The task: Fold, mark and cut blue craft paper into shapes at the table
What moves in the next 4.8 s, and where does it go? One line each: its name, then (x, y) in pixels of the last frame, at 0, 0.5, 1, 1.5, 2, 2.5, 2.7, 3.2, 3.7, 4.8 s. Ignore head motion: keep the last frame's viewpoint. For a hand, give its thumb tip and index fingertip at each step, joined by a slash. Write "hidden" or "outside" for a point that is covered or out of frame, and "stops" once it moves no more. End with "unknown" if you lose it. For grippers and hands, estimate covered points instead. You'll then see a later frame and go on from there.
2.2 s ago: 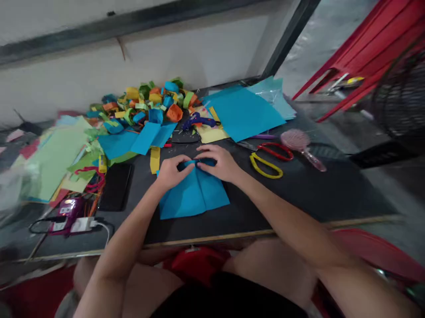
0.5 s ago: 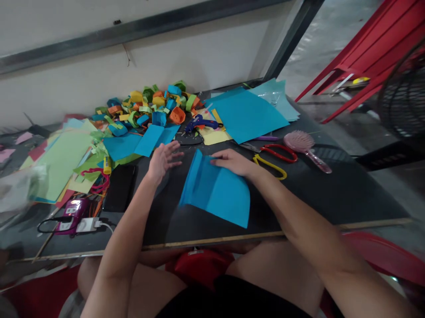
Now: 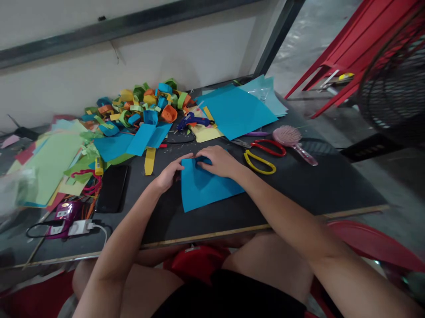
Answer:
blue craft paper sheet: (207, 185) (208, 187) (200, 179) (190, 175) (189, 182) (196, 190) (198, 192) (192, 183) (184, 165) (190, 149)
left hand: (184, 166)/(194, 156) (190, 164)/(190, 160) (193, 165)/(189, 168) (184, 160)/(175, 166) (182, 162)/(184, 159) (191, 167)/(192, 166) (192, 166)/(194, 164) (185, 160)/(186, 158) (167, 147)/(167, 147) (188, 167)/(194, 161)
right hand: (197, 163)/(194, 160) (193, 161)/(191, 164) (200, 147)/(198, 153) (197, 154)/(199, 156) (195, 155)/(197, 166) (196, 162)/(193, 163) (197, 163)/(196, 166) (205, 159)/(205, 161) (210, 146)/(208, 147) (195, 161)/(191, 164)

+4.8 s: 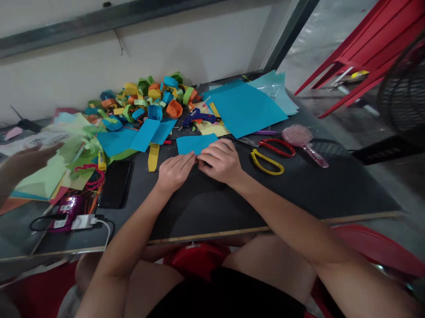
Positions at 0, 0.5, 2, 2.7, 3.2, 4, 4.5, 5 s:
blue craft paper sheet: (195, 146) (194, 148) (193, 150) (193, 152) (195, 151) (185, 157) (179, 154) (183, 154)
left hand: (192, 164)/(199, 159) (195, 166)/(198, 164) (194, 166)/(197, 164) (193, 168)/(196, 165) (192, 165)/(195, 162) (208, 180)/(211, 175) (200, 167)/(202, 163) (199, 169)/(204, 164)
right hand: (199, 159)/(195, 162) (203, 160)/(202, 164) (202, 160)/(201, 163) (204, 162)/(204, 166) (211, 154)/(211, 154) (200, 151)/(210, 143) (199, 154)/(209, 147) (204, 164)/(205, 161)

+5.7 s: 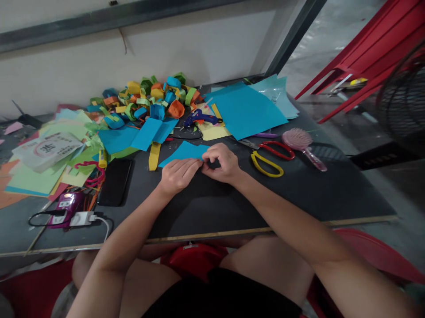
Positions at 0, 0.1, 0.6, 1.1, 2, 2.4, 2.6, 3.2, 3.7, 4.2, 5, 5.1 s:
blue craft paper sheet: (184, 153) (185, 153) (190, 153) (193, 146) (194, 154) (193, 155) (193, 155) (193, 155) (199, 153) (190, 148) (200, 160) (198, 160)
left hand: (195, 167)/(203, 165) (193, 167)/(202, 164) (192, 168)/(201, 165) (175, 153)/(181, 151) (192, 169)/(201, 166) (192, 169)/(201, 165) (193, 171)/(202, 168) (192, 168)/(199, 166) (186, 159)/(192, 158) (189, 166)/(198, 164) (207, 178)/(196, 142) (207, 175)/(198, 148)
right hand: (205, 161)/(210, 165) (205, 161)/(211, 166) (206, 161)/(215, 169) (217, 156)/(224, 160) (213, 160)/(217, 160) (214, 160)/(215, 159) (215, 160)/(217, 158) (216, 159)/(220, 159) (225, 154)/(232, 150) (214, 153)/(217, 140) (204, 163)/(221, 121) (209, 156)/(211, 130)

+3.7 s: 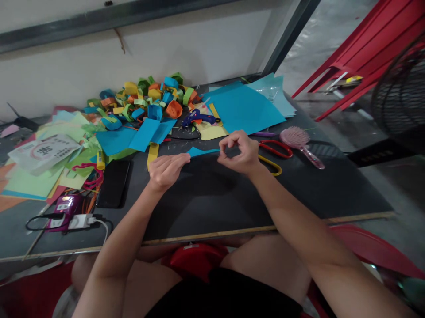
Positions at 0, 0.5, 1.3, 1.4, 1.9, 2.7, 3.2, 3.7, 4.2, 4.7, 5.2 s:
blue craft paper sheet: (197, 153) (189, 148) (198, 161) (197, 160) (216, 173) (213, 199) stops
left hand: (185, 160)/(191, 159) (188, 167)/(197, 164) (206, 178)/(195, 142) (206, 175)/(197, 148) (197, 163)/(196, 154) (199, 172)/(199, 164) (198, 168)/(196, 167) (197, 165)/(196, 166) (198, 166)/(197, 167) (198, 164)/(196, 166) (199, 161)/(197, 163)
right hand: (224, 154)/(231, 150) (212, 153)/(215, 140) (202, 163)/(219, 121) (208, 156)/(209, 130) (220, 146)/(219, 153) (199, 177)/(195, 175) (198, 166)/(195, 169) (199, 166)/(199, 172) (199, 166)/(199, 171) (200, 165)/(201, 172) (201, 162)/(199, 168)

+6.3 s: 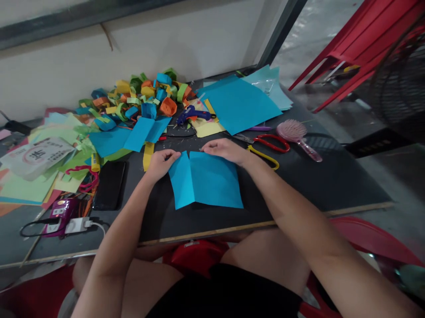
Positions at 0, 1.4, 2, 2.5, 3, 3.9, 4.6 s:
blue craft paper sheet: (208, 181) (199, 161) (201, 160) (197, 152) (201, 146) (203, 141) (208, 136)
narrow blue paper strip: hidden hidden (168, 160) (163, 156) (162, 153) (163, 141) (151, 137)
left hand: (180, 152)/(178, 160) (157, 144)/(161, 153) (156, 143)/(155, 157) (158, 144)/(154, 153) (151, 143)/(149, 152) (155, 141)/(156, 146) (141, 139)/(143, 145)

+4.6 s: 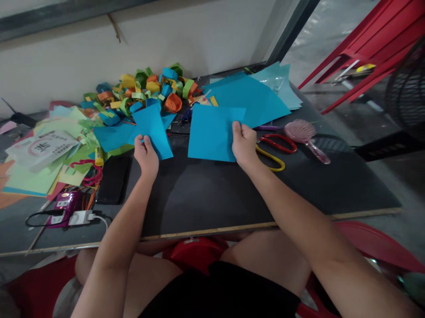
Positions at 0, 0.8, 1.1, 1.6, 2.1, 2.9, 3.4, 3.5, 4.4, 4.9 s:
blue craft paper sheet: (214, 133) (210, 154) (210, 157) (207, 159) (205, 154) (208, 155) (208, 156) (208, 156) (199, 155) (199, 152)
narrow blue paper strip: (155, 133) (198, 171) (192, 175) (185, 163) (189, 164) (188, 167) (186, 169) (186, 169) (184, 161) (187, 160)
scissors with red and yellow handles: (267, 148) (267, 148) (267, 148) (269, 157) (249, 162) (204, 174) (204, 174) (203, 175) (205, 184) (205, 188)
left hand: (146, 134)/(147, 141) (190, 156)/(189, 153) (187, 150)/(175, 164) (173, 141)/(162, 159) (168, 140)/(165, 158) (176, 140)/(172, 156) (177, 139)/(173, 155) (176, 139)/(174, 154) (171, 136)/(168, 151) (169, 137)/(167, 153)
right hand: (235, 119)/(240, 138) (197, 153)/(201, 160) (211, 163)/(215, 160) (271, 167)/(270, 160) unknown

